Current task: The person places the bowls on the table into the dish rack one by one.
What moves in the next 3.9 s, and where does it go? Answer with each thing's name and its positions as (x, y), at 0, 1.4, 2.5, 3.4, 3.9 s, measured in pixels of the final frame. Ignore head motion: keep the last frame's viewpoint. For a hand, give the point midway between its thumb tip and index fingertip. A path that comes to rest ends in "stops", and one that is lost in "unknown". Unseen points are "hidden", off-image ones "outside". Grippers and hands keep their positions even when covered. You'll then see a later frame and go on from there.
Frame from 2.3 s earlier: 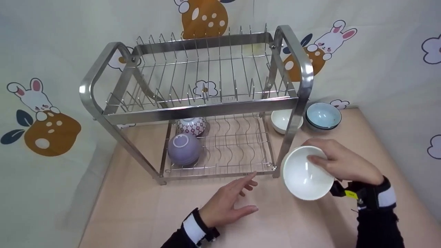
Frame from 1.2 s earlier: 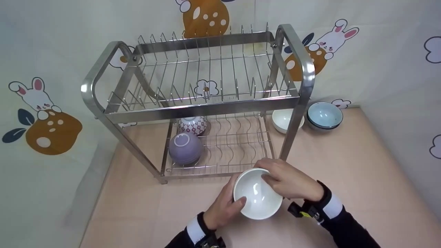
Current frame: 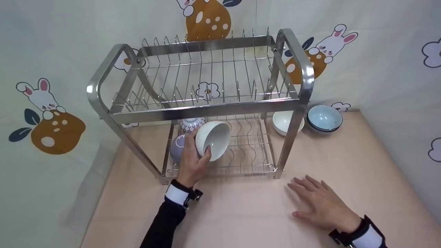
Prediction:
white ceramic bowl: (213, 141) (216, 117) (223, 117) (224, 124) (224, 125)
left hand: (203, 140) (207, 117) (215, 120) (221, 123) (222, 124)

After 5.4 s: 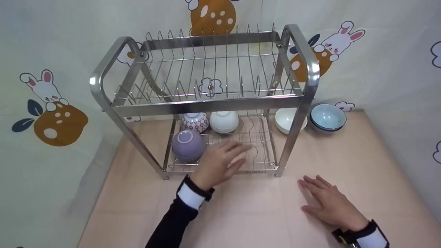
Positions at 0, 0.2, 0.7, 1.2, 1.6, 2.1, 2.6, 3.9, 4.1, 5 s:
white ceramic bowl: (290, 120) (290, 120) (290, 120) (290, 120) (290, 120) (290, 120) (289, 121) (318, 153) (315, 167) (283, 197)
left hand: (247, 156) (257, 195) (254, 213) stops
right hand: (298, 196) (298, 197) (298, 197) (299, 196) (303, 166) (295, 127) (294, 124) (326, 153) (322, 165) (285, 189)

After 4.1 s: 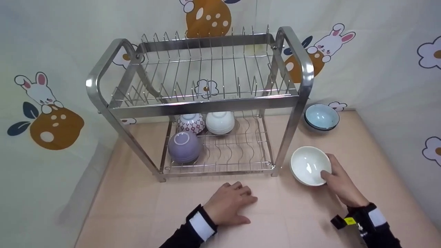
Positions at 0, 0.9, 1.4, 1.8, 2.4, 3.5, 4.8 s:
white ceramic bowl: (311, 166) (280, 196) (276, 195) (271, 194) (261, 200) (229, 155) (219, 143)
left hand: (251, 213) (250, 213) (249, 209) (254, 186) (251, 195) (216, 154) (217, 145)
right hand: (317, 164) (281, 188) (277, 185) (271, 187) (265, 192) (262, 196) (266, 192)

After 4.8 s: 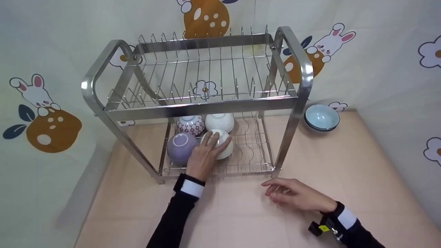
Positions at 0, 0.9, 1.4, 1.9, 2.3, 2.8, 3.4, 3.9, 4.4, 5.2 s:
left hand: (216, 147) (225, 154) (226, 153) (226, 154) (227, 154) (226, 152) (235, 158) (243, 213) stops
right hand: (265, 194) (266, 194) (265, 194) (266, 194) (266, 195) (265, 195) (269, 196) (272, 201) (273, 201) (341, 110)

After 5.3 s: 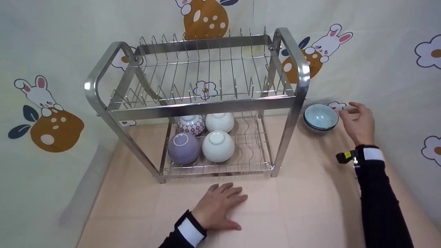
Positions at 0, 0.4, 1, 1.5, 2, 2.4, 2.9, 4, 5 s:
light blue bowl: (321, 116) (321, 116) (321, 116) (321, 116) (324, 110) (329, 107) (321, 123) (318, 126) (314, 129)
right hand: (343, 108) (332, 118) (332, 122) (334, 114) (337, 111) (334, 114) (327, 123) (327, 122) (321, 125)

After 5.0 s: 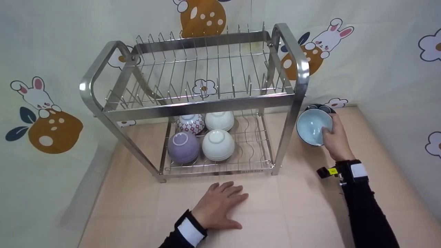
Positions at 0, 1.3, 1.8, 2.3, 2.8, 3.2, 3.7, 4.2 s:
light blue bowl: (315, 127) (270, 185) (245, 194) (239, 194) (223, 174) (225, 141) (250, 117) (253, 117)
left hand: (242, 212) (241, 184) (239, 183) (229, 185) (213, 168) (211, 140) (239, 118) (252, 115)
right hand: (322, 122) (265, 167) (243, 178) (236, 178) (253, 194) (268, 208) (269, 204) (269, 204)

